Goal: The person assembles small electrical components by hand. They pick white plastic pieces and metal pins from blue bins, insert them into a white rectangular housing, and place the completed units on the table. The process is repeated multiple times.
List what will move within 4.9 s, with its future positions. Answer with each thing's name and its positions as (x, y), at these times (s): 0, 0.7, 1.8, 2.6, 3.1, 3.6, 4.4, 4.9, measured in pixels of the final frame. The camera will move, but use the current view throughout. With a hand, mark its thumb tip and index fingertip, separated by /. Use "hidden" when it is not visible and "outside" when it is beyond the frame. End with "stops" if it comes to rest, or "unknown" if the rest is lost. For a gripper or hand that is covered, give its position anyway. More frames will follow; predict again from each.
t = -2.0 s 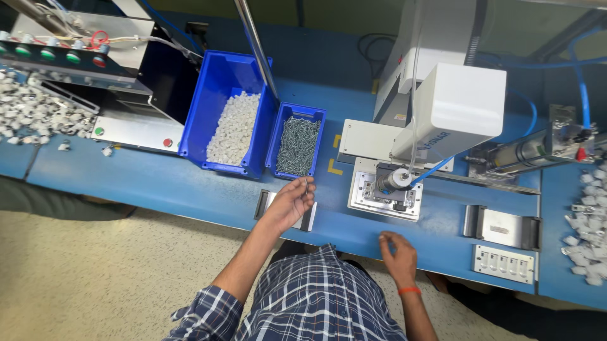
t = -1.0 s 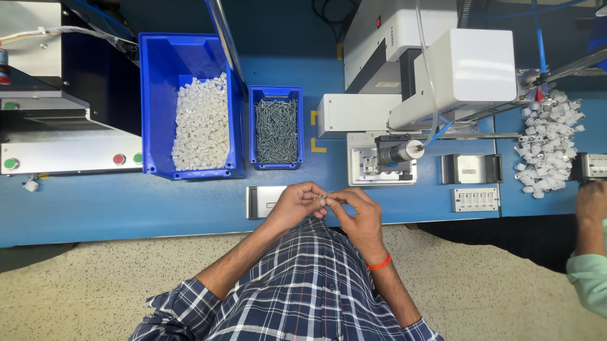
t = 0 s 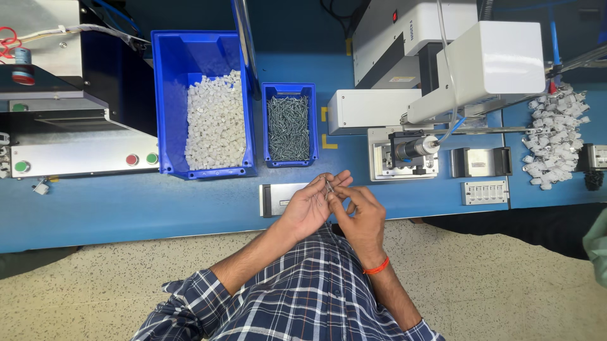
handful of metal pins: (329, 188) (333, 189) (336, 187) (340, 182) (333, 189) (337, 187) (338, 188) (345, 190)
left hand: (322, 177)/(331, 177) (328, 180)/(335, 178) (333, 178)/(339, 174) (333, 178)/(338, 175) (334, 186)/(337, 180) (339, 186)/(341, 177) (340, 187)/(342, 177) (349, 190)/(350, 179)
right hand: (331, 198)/(337, 187) (342, 198)/(345, 191) (336, 200)/(343, 196) (375, 188)/(378, 184) (401, 157)/(401, 154) (399, 159)/(397, 155) (397, 161)/(395, 156) (396, 170)/(398, 157)

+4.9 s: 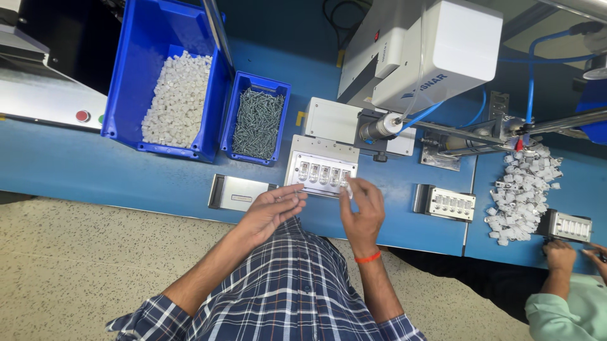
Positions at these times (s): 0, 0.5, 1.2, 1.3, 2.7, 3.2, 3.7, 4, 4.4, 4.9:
left hand: (294, 199)/(301, 188) (310, 209)/(316, 197) (287, 195)/(296, 188) (287, 194)/(295, 188) (285, 204)/(292, 195) (287, 200)/(291, 192) (287, 199)/(292, 193) (291, 204)/(297, 195) (294, 203)/(301, 197) (289, 197)/(296, 191)
right hand: (342, 189)/(347, 177) (315, 204)/(315, 202) (339, 179)/(343, 174) (340, 179)/(344, 174) (329, 176)/(332, 170) (332, 175)/(334, 169) (332, 174)/(333, 168) (319, 183)/(319, 171) (302, 207)/(301, 198) (321, 173)/(323, 167)

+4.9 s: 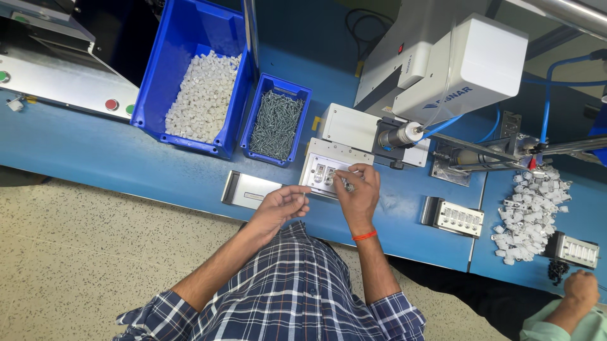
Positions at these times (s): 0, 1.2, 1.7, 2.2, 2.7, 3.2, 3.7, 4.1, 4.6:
white rectangular five-slot housing: (337, 177) (337, 177) (337, 177) (337, 177) (337, 178) (259, 199) (248, 189) (242, 189) (240, 188)
handful of small white plastic pieces: hidden hidden hidden hidden hidden hidden hidden (218, 120) (206, 112)
left hand: (302, 199)/(308, 194) (301, 202)/(306, 200) (292, 191)/(300, 190) (285, 195)/(293, 193) (272, 208)/(279, 203) (205, 186)/(205, 181) (217, 129)/(214, 108) (227, 129)/(226, 116) (206, 104)/(208, 102)
right hand: (335, 178)/(338, 172) (311, 205)/(311, 193) (329, 177)/(331, 171) (325, 175)/(328, 169) (336, 196)/(340, 160) (261, 217)/(261, 184) (247, 204)/(249, 174) (248, 204)/(264, 178) (252, 204)/(261, 184)

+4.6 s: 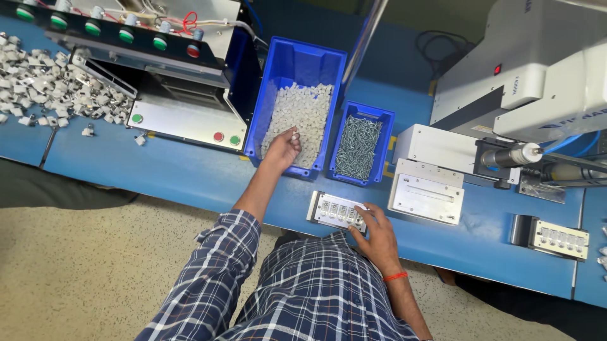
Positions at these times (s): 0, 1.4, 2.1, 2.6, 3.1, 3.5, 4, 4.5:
handful of small white plastic pieces: (294, 138) (324, 216) (314, 220) (316, 218) (332, 219) (330, 221) (324, 217) (308, 217)
left hand: (294, 131)/(296, 128) (332, 214)/(337, 212) (318, 218)/(323, 215) (315, 217)/(326, 212) (335, 221)/(342, 211) (334, 223)/(340, 214) (328, 218)/(332, 209) (311, 214)/(318, 210)
right hand: (350, 228)/(357, 208) (355, 216)/(357, 208) (359, 220)/(360, 215) (358, 215)/(359, 212) (343, 223)/(342, 211) (341, 225)/(340, 220) (347, 222)/(347, 216) (351, 215)/(352, 212)

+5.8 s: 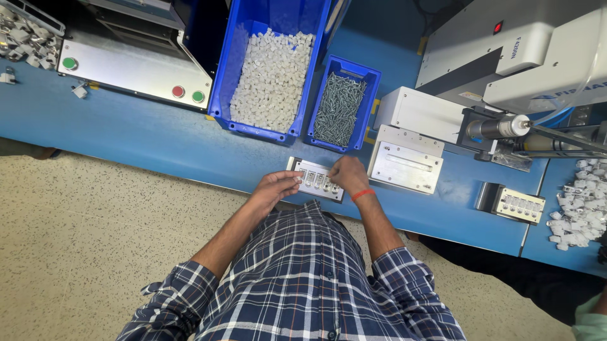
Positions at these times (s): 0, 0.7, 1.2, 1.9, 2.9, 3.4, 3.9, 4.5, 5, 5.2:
handful of small white plastic pieces: (294, 181) (295, 181) (282, 174) (222, 132) (312, 186) (293, 183) (293, 179) stops
left hand: (297, 180)/(302, 176) (297, 180)/(303, 177) (285, 170)/(291, 166) (229, 125)/(225, 125) (322, 186)/(319, 190) (296, 182)/(302, 180) (293, 175)/(300, 177) (299, 176)/(304, 173) (301, 179)/(305, 174) (306, 183)/(307, 174)
right hand: (333, 179)/(332, 177) (333, 179)/(331, 176) (330, 172)/(329, 168) (335, 182)/(336, 177) (324, 195)/(323, 186) (332, 177)/(333, 173) (331, 176)/(334, 172) (332, 173)/(333, 169) (326, 175)/(326, 169) (314, 182)/(311, 173)

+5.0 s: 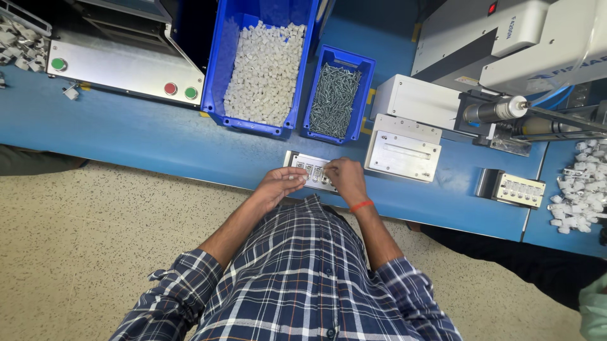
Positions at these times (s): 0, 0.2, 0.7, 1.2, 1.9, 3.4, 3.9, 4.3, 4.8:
left hand: (301, 178)/(305, 172) (307, 181)/(308, 173) (307, 177)/(309, 172) (291, 175)/(297, 171) (287, 174)/(296, 169) (301, 182)/(305, 186) (305, 184)/(304, 189) (301, 178)/(300, 184) (282, 177)/(287, 175)
right hand: (326, 172)/(326, 167) (314, 180)/(310, 172) (324, 179)/(324, 171) (321, 176)/(323, 169) (321, 173)/(323, 167) (306, 186)/(306, 179) (306, 188)/(306, 179) (320, 177)/(318, 170) (313, 173)/(315, 169)

